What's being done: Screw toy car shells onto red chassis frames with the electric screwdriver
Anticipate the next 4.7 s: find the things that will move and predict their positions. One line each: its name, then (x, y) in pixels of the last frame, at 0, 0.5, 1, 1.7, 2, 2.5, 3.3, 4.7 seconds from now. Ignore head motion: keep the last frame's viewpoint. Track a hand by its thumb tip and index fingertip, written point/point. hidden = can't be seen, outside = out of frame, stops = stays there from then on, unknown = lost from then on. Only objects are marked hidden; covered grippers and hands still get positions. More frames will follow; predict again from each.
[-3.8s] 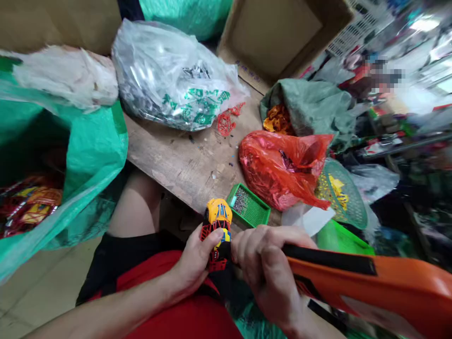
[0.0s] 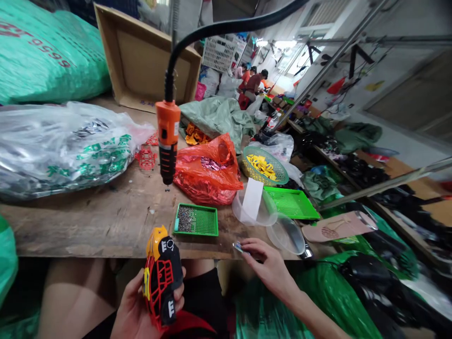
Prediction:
yellow and red toy car: (162, 278) (162, 279) (164, 277) (164, 276) (165, 275) (164, 274) (162, 276) (173, 279)
small silver trim piece: (238, 249) (242, 246) (182, 270) (176, 269) (175, 269) (172, 269) (170, 270) (171, 288)
left hand: (152, 270)/(169, 261) (155, 272)/(169, 263) (159, 269)/(172, 269) (157, 270)/(174, 263) (158, 269)/(174, 264) (160, 267)/(173, 264) (158, 269)/(173, 266) (164, 272)/(178, 258)
right hand: (244, 252)/(239, 250) (246, 251)/(240, 245) (188, 282)/(183, 275) (182, 279)/(179, 276) (182, 278)/(179, 275) (179, 279)/(172, 277) (176, 277)/(171, 275) (168, 280)/(178, 262)

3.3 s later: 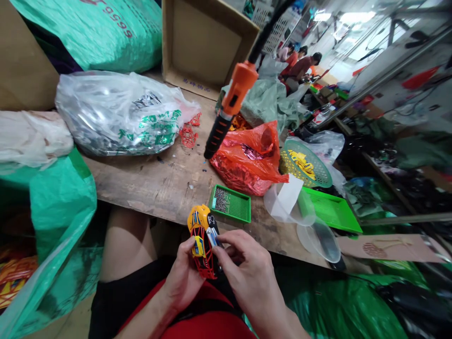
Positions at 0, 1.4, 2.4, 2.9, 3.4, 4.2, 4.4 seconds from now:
yellow and red toy car: (202, 241) (212, 246) (205, 244) (205, 240) (207, 240) stops
orange electric screwdriver: (231, 108) (231, 108) (231, 108) (231, 108) (229, 112) (270, 160) (270, 161)
small silver trim piece: (213, 238) (214, 253) (207, 246) (205, 244) (207, 243) (210, 241) (210, 240)
left hand: (199, 234)/(211, 236) (205, 238)/(217, 230) (214, 247)/(213, 245) (212, 241)/(211, 244) unknown
right hand: (218, 245)/(213, 242) (213, 245)/(218, 233) (218, 232)/(215, 226) (212, 126)/(230, 97) (202, 114)/(212, 111) (246, 155)/(249, 159) (249, 154)/(252, 159)

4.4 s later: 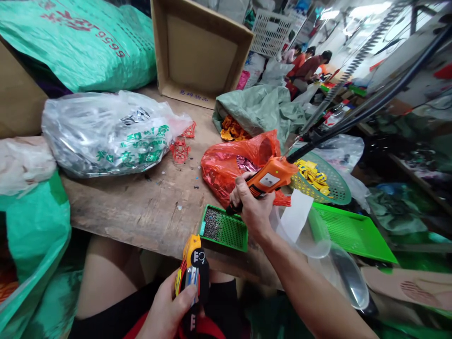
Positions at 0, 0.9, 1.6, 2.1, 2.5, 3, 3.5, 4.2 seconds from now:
orange electric screwdriver: (263, 183) (266, 187) (267, 310) (259, 314) (258, 310) (255, 291) (283, 240) (264, 192)
right hand: (236, 176)/(242, 180) (239, 179)/(244, 183) (239, 271)/(241, 271) (230, 275)/(229, 282) (225, 272)/(228, 286) (218, 253)/(232, 281) (246, 215)/(250, 221) (235, 183)/(247, 186)

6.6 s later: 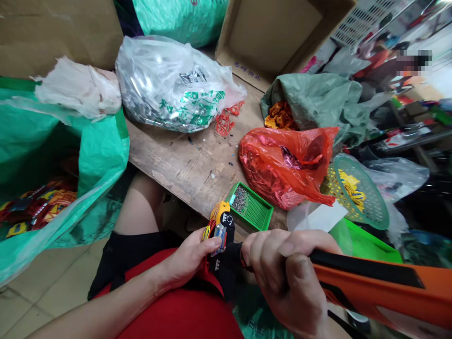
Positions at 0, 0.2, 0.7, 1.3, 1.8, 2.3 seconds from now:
yellow and red toy car: (218, 235) (219, 235) (219, 235) (219, 237) (215, 229) (208, 220)
orange electric screwdriver: (353, 282) (352, 282) (344, 274) (336, 253) (383, 205) (303, 109)
left hand: (221, 237)/(224, 243) (222, 237)/(225, 242) (221, 238)/(224, 243) (223, 242)/(223, 244) (221, 235)/(220, 232) (218, 237)/(207, 217)
right hand: (297, 256)/(293, 265) (297, 253)/(290, 267) (284, 245)/(281, 264) (267, 225)/(270, 253) (318, 192)/(322, 184) (239, 202)/(252, 175)

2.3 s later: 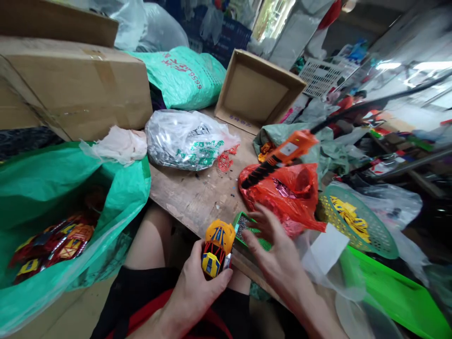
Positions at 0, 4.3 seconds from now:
yellow and red toy car: (217, 249) (176, 237)
left hand: (227, 266)/(215, 246) (179, 237)/(182, 229)
right hand: (242, 229)/(252, 206) (197, 182)/(202, 181)

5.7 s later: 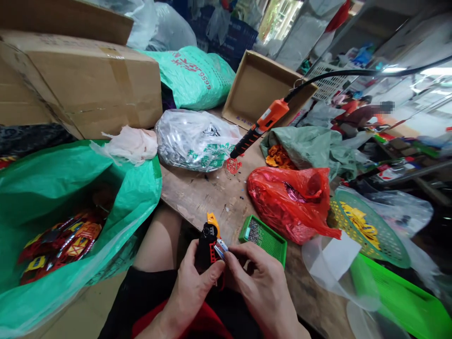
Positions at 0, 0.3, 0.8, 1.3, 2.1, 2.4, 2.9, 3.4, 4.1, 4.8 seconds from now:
small silver trim piece: (221, 248) (218, 248) (217, 250) (217, 251) (220, 254) (219, 253) (218, 253) (216, 255) (218, 256) (220, 258)
left hand: (223, 258)/(213, 245) (221, 257)/(212, 246) (224, 261)/(213, 249) (222, 264)/(215, 249) (229, 268)/(216, 252) (228, 267)/(215, 251) (227, 266)/(214, 250) (226, 268)/(214, 252) (228, 268)/(219, 256) (232, 271)/(220, 256)
right hand: (228, 253)/(224, 257) (223, 251)/(220, 256) (223, 251)/(220, 257) (219, 251)/(222, 261) (223, 252)/(224, 259) (222, 250)/(222, 258) (223, 251)/(220, 257) (218, 251)/(219, 259) (220, 251)/(224, 263) (225, 254)/(224, 264)

